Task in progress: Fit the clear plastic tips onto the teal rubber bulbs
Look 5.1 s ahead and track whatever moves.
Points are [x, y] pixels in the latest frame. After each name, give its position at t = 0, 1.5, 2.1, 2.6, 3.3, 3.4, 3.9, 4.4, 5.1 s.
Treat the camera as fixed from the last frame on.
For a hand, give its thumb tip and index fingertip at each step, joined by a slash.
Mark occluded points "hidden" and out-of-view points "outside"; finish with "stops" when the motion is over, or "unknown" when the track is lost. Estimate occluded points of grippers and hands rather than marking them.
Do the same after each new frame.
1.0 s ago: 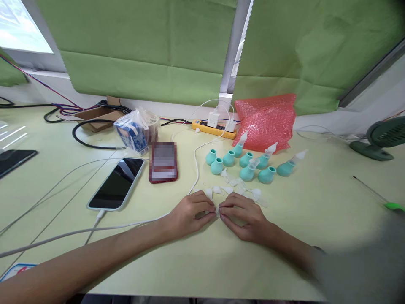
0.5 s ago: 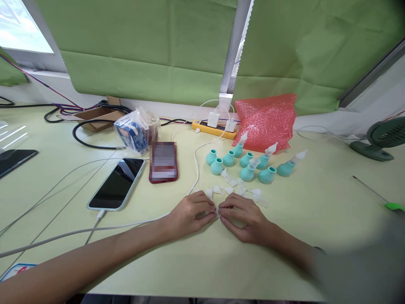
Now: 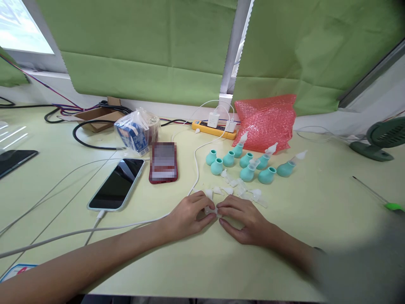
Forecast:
teal rubber bulb: [266, 176] [266, 176] [266, 176] [266, 176] [266, 176] [265, 175] [224, 211] [220, 223] [205, 211]
clear plastic tube connector: [216, 212] [217, 213] [217, 212] [218, 212] [206, 194] [206, 193] [205, 189] [222, 211] [226, 213]
left hand: [215, 215]/[215, 212] [215, 214]/[211, 216] [215, 217]/[211, 223] [217, 219]/[223, 211] [207, 198]/[211, 186] [206, 198]/[211, 188] [207, 194]/[210, 183] [222, 217]/[231, 206] [222, 225]/[219, 208]
right hand: [224, 220]/[218, 218] [224, 219]/[215, 215] [219, 217]/[215, 210] [220, 219]/[217, 212] [268, 170]/[270, 167] [265, 173]/[267, 171] [230, 211]/[232, 198] [223, 221]/[223, 210] [228, 219]/[225, 210]

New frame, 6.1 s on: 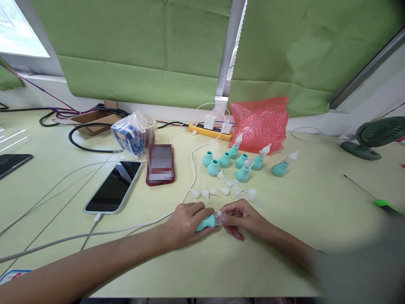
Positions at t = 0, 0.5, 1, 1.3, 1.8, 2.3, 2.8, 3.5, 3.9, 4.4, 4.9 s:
teal rubber bulb: [206, 223] [200, 216] [197, 208] [197, 208] [198, 213] [199, 216] [265, 192] [268, 177] stops
clear plastic tube connector: [220, 218] [218, 211] [215, 205] [215, 206] [215, 210] [216, 212] [271, 177] [276, 170] stops
translucent white cone tip: [225, 191] [225, 191] [223, 192] [227, 206] [224, 209] [224, 212] [274, 170] [282, 164] stops
left hand: [216, 228]/[214, 214] [213, 218]/[213, 209] [212, 212]/[210, 204] [212, 213]/[211, 206] [212, 216]/[212, 208] [215, 220]/[214, 210] [208, 212]/[216, 202] [205, 206]/[214, 205] [198, 203]/[211, 189] [200, 202]/[212, 193] [213, 212]/[218, 206]
right hand: [221, 218]/[219, 227] [222, 196]/[218, 181] [227, 197]/[226, 192] [231, 212]/[226, 207] [226, 215]/[222, 210] [226, 220]/[223, 214] [275, 165]/[278, 167] [288, 153]/[287, 152] [234, 194]/[229, 184] [227, 194]/[219, 195] [218, 212]/[218, 210]

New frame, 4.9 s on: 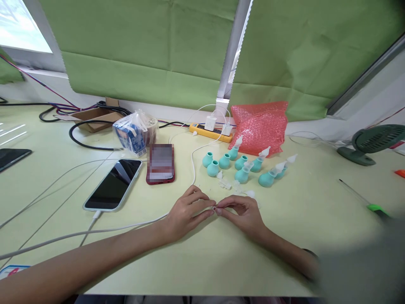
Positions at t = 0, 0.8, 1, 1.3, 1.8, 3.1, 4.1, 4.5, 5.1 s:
clear plastic tube connector: [227, 186] [227, 186] [225, 187] [215, 207] [218, 215] [225, 213] [218, 208] [217, 210] [216, 215]
left hand: [212, 212]/[218, 206] [209, 207]/[212, 205] [210, 208]/[214, 204] [210, 208]/[215, 202] [209, 211]/[217, 205] [213, 217]/[225, 204] [211, 214]/[217, 203] [211, 218]/[218, 205] [216, 221]/[215, 213]
right hand: [217, 212]/[218, 210] [228, 190]/[227, 176] [225, 189]/[221, 183] [219, 204]/[217, 199] [218, 208]/[216, 209] [222, 204]/[216, 207] [219, 211]/[216, 209] [218, 213]/[215, 209] [219, 224]/[212, 214]

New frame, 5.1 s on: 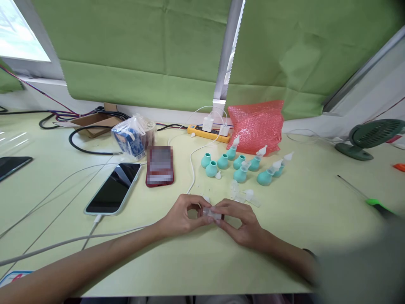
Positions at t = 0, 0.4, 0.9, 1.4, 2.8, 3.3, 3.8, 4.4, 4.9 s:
teal rubber bulb: [211, 170] [211, 170] [211, 169] [227, 191] [230, 217] [227, 214] [206, 215] [196, 211] [197, 217]
clear plastic tube connector: [213, 215] [206, 201] [207, 199] [201, 197] [214, 216] [210, 202] [203, 196] [208, 204] [212, 210]
translucent white cone tip: [249, 194] [249, 194] [249, 194] [249, 194] [249, 194] [249, 194] [249, 194] [249, 192] [222, 208]
left hand: [214, 220]/[214, 213] [209, 209]/[209, 198] [209, 206]/[208, 196] [204, 201]/[204, 192] [212, 223]/[220, 213] [214, 218]/[212, 194] [206, 200]/[208, 201] [209, 211]/[210, 205] [214, 219]/[216, 210]
right hand: [218, 223]/[210, 214] [236, 184]/[241, 184] [214, 175]/[218, 163] [228, 196]/[232, 186] [226, 220]/[223, 218] [222, 222]/[218, 203] [222, 219]/[218, 202] [251, 193]/[249, 194] [224, 215]/[226, 210]

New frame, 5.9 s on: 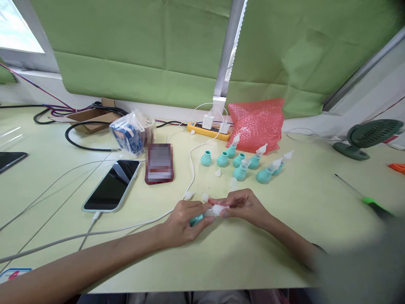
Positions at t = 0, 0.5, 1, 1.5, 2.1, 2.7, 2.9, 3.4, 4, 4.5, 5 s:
teal rubber bulb: [196, 220] [220, 186] [213, 147] [214, 150] stops
clear plastic tube connector: [209, 213] [228, 174] [216, 136] [216, 142] stops
translucent white cone tip: [218, 209] [233, 167] [218, 130] [218, 137] stops
clear plastic tube connector: [233, 183] [233, 183] [233, 183] [233, 183] [233, 183] [227, 193] [220, 200] [217, 212] stops
left hand: [211, 220]/[216, 207] [194, 200]/[200, 186] [196, 205]/[193, 196] [194, 194]/[196, 186] [200, 199]/[205, 192] [200, 195]/[203, 193] [202, 192]/[204, 191] [212, 210]/[216, 206] [213, 213]/[219, 214] [212, 214]/[219, 212] [210, 216]/[218, 213]
right hand: [224, 216]/[227, 213] [234, 159]/[235, 160] [218, 125]/[217, 127] [219, 130]/[221, 123] [236, 196]/[234, 191] [231, 196]/[226, 189] [227, 204]/[223, 198] [221, 218]/[218, 213] [220, 219]/[218, 214] stops

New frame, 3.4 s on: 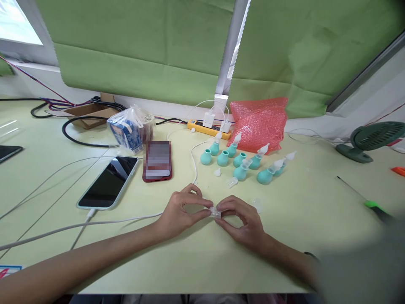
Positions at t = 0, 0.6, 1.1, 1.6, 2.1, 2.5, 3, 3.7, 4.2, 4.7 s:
left hand: [211, 211]/[215, 206] [212, 214]/[218, 214] [211, 214]/[218, 213] [209, 216]/[217, 214] [210, 215]/[218, 212] [210, 216]/[220, 213] [214, 223]/[216, 207] [212, 220]/[216, 209] [210, 221]/[217, 211] [209, 220]/[219, 213]

